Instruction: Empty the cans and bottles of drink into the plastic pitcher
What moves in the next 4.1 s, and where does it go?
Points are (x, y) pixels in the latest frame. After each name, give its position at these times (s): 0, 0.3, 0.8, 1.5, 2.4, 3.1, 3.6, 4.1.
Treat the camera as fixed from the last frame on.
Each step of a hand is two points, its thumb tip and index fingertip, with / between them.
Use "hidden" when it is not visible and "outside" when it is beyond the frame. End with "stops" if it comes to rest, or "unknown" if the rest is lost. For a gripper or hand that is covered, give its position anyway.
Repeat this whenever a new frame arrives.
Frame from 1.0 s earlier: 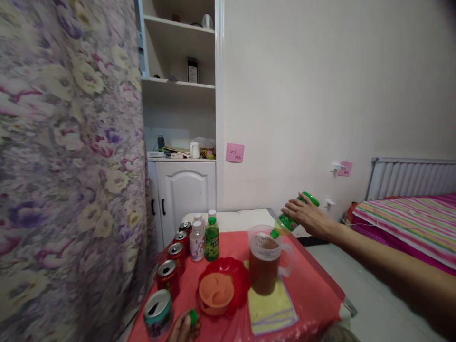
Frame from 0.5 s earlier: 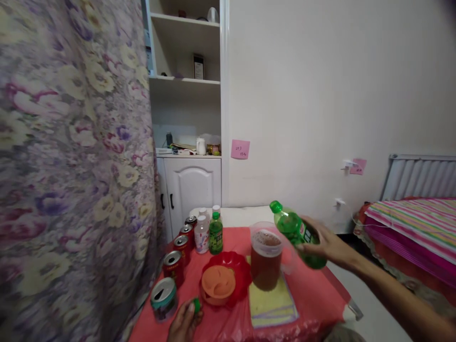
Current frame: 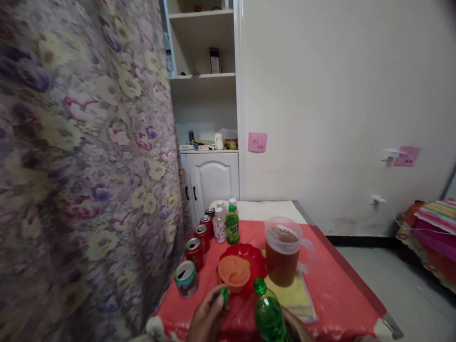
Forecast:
green plastic drink bottle: (270, 316) (273, 326) (272, 335) (268, 339) (269, 334) (269, 335) (269, 340) (262, 339)
green bottle cap: (224, 296) (247, 283) (247, 300) (244, 307) (248, 298) (248, 297) (247, 301) (247, 304)
left hand: (224, 296)/(226, 288) (249, 287)/(252, 276) (255, 305)/(257, 293) (246, 319)/(258, 302) (250, 305)/(254, 291) (252, 307)/(254, 294) (256, 308)/(256, 303) (254, 324)/(256, 294)
right hand: outside/(261, 305) outside/(262, 304) outside/(260, 310) outside/(255, 319) outside/(257, 311) outside/(257, 311) outside/(257, 318) outside/(251, 320)

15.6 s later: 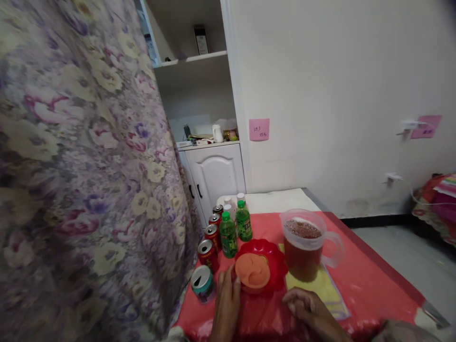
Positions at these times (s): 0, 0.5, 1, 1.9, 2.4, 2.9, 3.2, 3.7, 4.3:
round orange pitcher lid: (252, 271) (252, 271) (252, 271) (252, 271) (252, 271) (254, 272) (255, 272) (262, 256) (273, 228)
left hand: (235, 278)/(234, 267) (238, 267)/(237, 263) (241, 267)/(241, 270) (243, 267)/(245, 265) (243, 274)/(247, 269) (233, 271)/(237, 263) (233, 273)/(238, 263) (230, 271)/(233, 261) (232, 268)/(234, 259)
right hand: (289, 302)/(285, 305) (286, 305)/(283, 307) (287, 309)/(283, 309) (297, 303)/(293, 305) (288, 293)/(285, 295) unknown

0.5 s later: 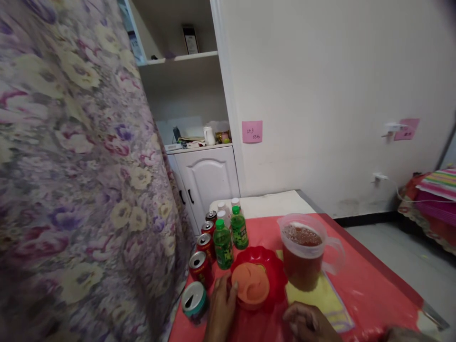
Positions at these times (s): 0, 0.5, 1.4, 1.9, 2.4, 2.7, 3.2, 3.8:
round orange pitcher lid: (250, 283) (250, 283) (250, 283) (250, 283) (252, 284) (253, 285) (261, 268) (273, 238)
left hand: (235, 281)/(234, 276) (238, 280)/(238, 283) (240, 282)/(243, 278) (240, 290)/(245, 283) (229, 287)/(234, 276) (230, 288)/(234, 276) (226, 286)/(230, 274) (228, 283)/(230, 272)
right hand: (290, 324)/(286, 325) (291, 328)/(286, 327) (302, 320)/(297, 322) (291, 309)/(287, 310) unknown

